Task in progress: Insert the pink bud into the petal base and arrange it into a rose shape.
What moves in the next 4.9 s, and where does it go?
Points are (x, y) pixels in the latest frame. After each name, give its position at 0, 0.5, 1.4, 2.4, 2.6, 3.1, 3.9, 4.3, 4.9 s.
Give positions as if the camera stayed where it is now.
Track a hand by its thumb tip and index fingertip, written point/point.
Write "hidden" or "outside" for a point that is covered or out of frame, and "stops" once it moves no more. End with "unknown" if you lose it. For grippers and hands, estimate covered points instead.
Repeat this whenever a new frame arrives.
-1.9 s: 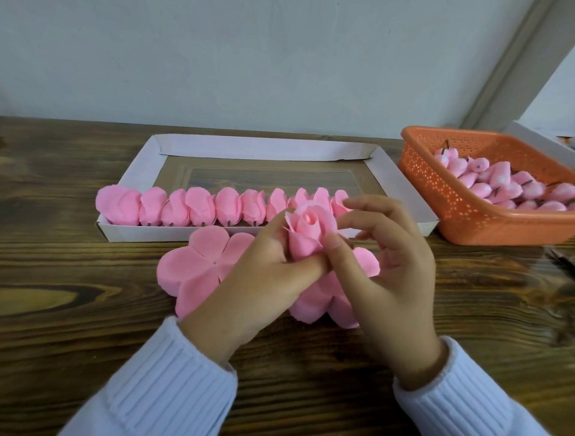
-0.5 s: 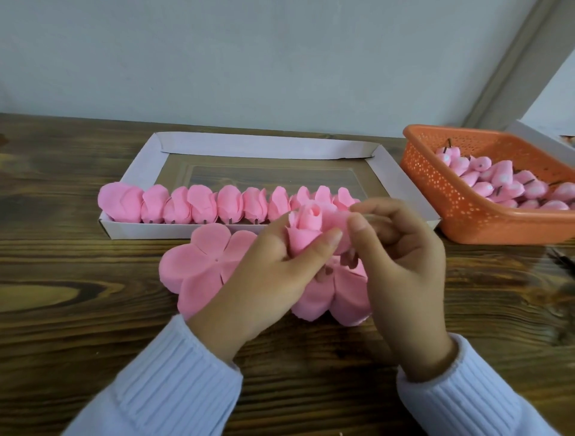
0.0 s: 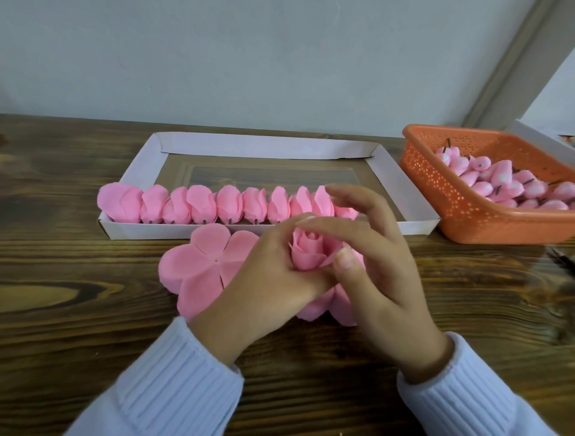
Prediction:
pink rose bud: (312, 248) (287, 231) (286, 237) (257, 224) (223, 217) (171, 208) (175, 209) (171, 208) (228, 220)
pink five-petal sheet: (214, 261) (214, 261) (214, 261) (214, 261) (214, 261) (222, 262) (222, 272) (220, 273) (327, 224)
left hand: (345, 263)/(344, 249) (332, 221)/(340, 220) (347, 233)/(344, 248) (311, 185)/(312, 227) (199, 153)/(224, 202) (139, 156)/(158, 190) (147, 155)/(168, 183) (141, 156)/(163, 183) (217, 160)/(229, 199)
right hand: (332, 239)/(305, 216) (316, 243)/(296, 221) (301, 247)/(269, 250) (305, 238)/(282, 229) (303, 218)/(293, 213) (207, 293)/(213, 285) (226, 291)/(215, 292) (235, 274)/(232, 264) (328, 196)/(309, 208)

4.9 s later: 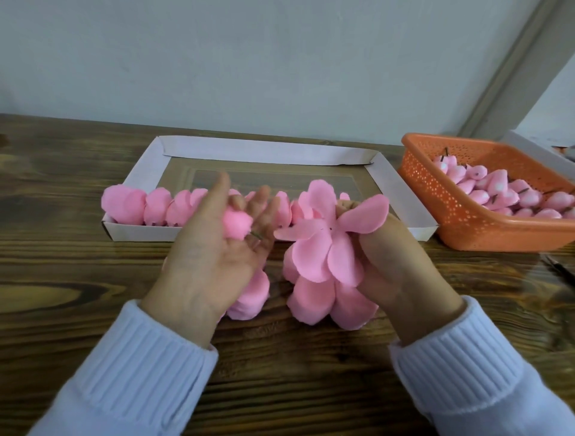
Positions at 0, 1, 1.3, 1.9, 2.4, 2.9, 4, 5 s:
pink rose bud: (234, 223) (247, 228) (247, 214) (261, 222) (236, 212) (268, 227) (247, 224) (269, 230)
pink five-petal sheet: (331, 228) (313, 224) (285, 207) (308, 206) (323, 211) (311, 217) (325, 234) (305, 240)
left hand: (224, 164)/(235, 202) (265, 186)/(284, 203) (289, 181)/(308, 200) (304, 198)/(324, 232) (273, 167)/(297, 212) (313, 197)/(304, 234) (256, 173)/(309, 186) (267, 187)/(293, 145)
right hand: (331, 201)/(312, 213) (323, 218)/(327, 177) (315, 213)/(291, 192) (302, 233)/(285, 210) (334, 216)/(320, 210) (315, 230)/(294, 207) (318, 223)/(307, 228) (308, 227)/(288, 239)

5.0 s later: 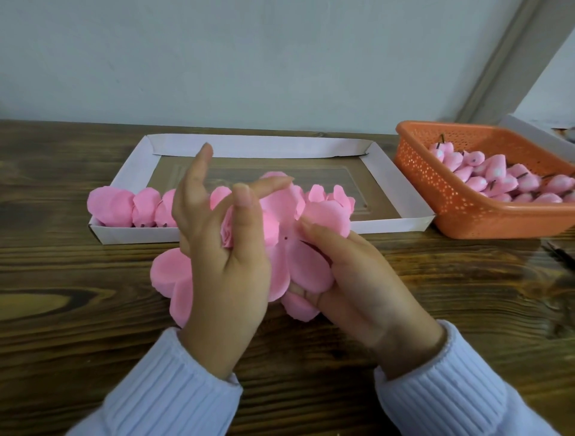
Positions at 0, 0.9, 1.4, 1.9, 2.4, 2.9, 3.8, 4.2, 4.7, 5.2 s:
pink rose bud: (247, 228) (260, 232) (258, 230) (244, 220) (263, 215) (273, 238) (278, 233) (275, 228) (253, 215) (261, 215)
pink five-petal sheet: (292, 236) (299, 237) (293, 230) (278, 234) (295, 250) (296, 292) (313, 250) (307, 251) (290, 246) (294, 255)
left hand: (242, 182)/(269, 136) (256, 185)/(301, 147) (255, 190)/(298, 169) (242, 187)/(234, 153) (310, 206)/(299, 178) (340, 264)/(349, 213) (337, 230)/(335, 186) (325, 230)/(329, 194) (311, 207)/(313, 222) (302, 208)/(321, 208)
right hand: (297, 222)/(276, 236) (297, 224)/(279, 240) (298, 221)/(272, 227) (265, 253)/(262, 220) (272, 248)/(263, 222) (288, 262)/(262, 244) (320, 209)/(321, 217) (314, 213)/(318, 215) (324, 214)/(322, 191) (272, 255)/(278, 227)

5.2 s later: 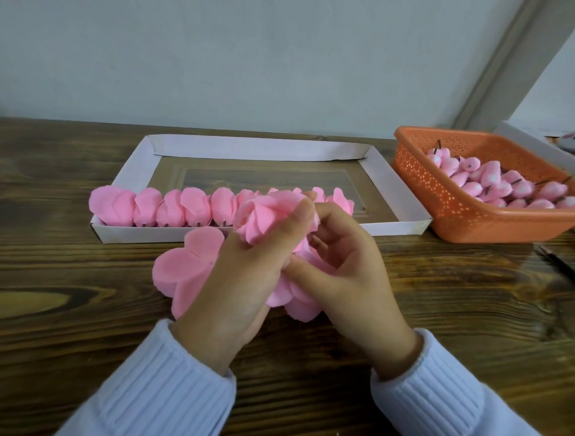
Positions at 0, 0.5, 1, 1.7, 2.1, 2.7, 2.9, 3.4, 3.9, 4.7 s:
pink rose bud: (265, 217) (268, 221) (272, 231) (253, 215) (274, 226) (286, 237) (277, 228) (271, 220) (281, 237) (275, 230)
pink five-petal sheet: (296, 256) (292, 279) (301, 284) (297, 251) (306, 253) (309, 247) (306, 242) (303, 263) (317, 286) (313, 252)
left hand: (306, 210)/(323, 211) (330, 242)/(335, 206) (343, 257)/(344, 211) (305, 210)/(314, 195) (321, 231)/(338, 208) (330, 253)/(348, 231) (318, 235)/(329, 240) (318, 200)/(318, 234) (339, 256)/(355, 228) (325, 224)/(342, 214)
right hand: (275, 256)/(281, 228) (288, 249)/(280, 229) (295, 249)/(275, 244) (311, 227)/(313, 220) (326, 214)/(323, 212) (321, 217)/(324, 217) (341, 205)/(338, 198) (282, 252)/(284, 221) (300, 248)/(274, 232) (318, 237)/(296, 233)

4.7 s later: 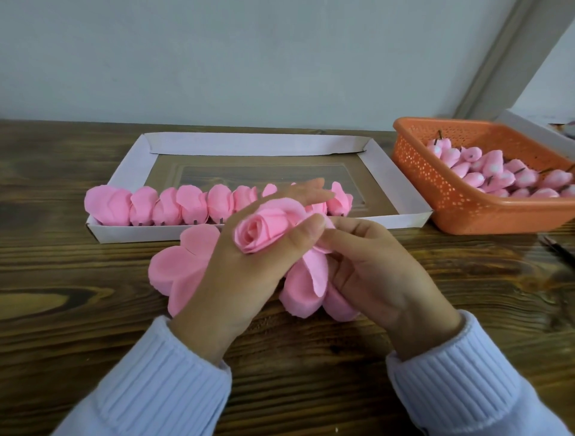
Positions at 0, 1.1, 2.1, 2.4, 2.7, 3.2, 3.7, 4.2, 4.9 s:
pink rose bud: (267, 226) (288, 240) (253, 212) (249, 208) (254, 210) (286, 222) (292, 225) (263, 212) (260, 219)
pink five-petal sheet: (307, 247) (316, 229) (294, 226) (291, 232) (296, 228) (311, 227) (306, 229) hidden hidden
left hand: (318, 218)/(335, 208) (340, 258)/(344, 237) (303, 216)/(307, 224) (286, 199)/(298, 214) (299, 195)/(310, 219) (331, 223)/(329, 215) (347, 262)/(332, 222) (316, 221)/(312, 232) (318, 219)/(297, 210)
right hand: (313, 232)/(291, 228) (325, 205)/(329, 199) (328, 203)/(314, 204) (294, 236)/(298, 240) (296, 225)/(301, 229) (320, 212)/(323, 215) (344, 202)/(333, 212) (281, 237)/(276, 255) (281, 237)/(251, 222)

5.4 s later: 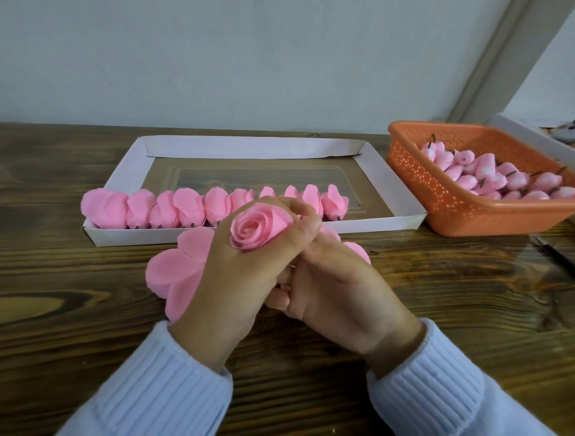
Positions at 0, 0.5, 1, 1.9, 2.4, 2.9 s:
pink rose bud: (261, 227) (267, 228) (257, 227) (253, 229) (288, 217) (369, 194)
left hand: (316, 223)/(316, 222) (323, 229)/(315, 225) (316, 223)/(317, 230) (297, 203)/(292, 235) (242, 185)/(268, 196) (245, 193)/(260, 198)
right hand: (282, 235)/(252, 222) (280, 229)/(264, 253) (279, 236)/(246, 226) (268, 251)/(245, 225) (291, 218)/(276, 216) (370, 186)/(378, 200)

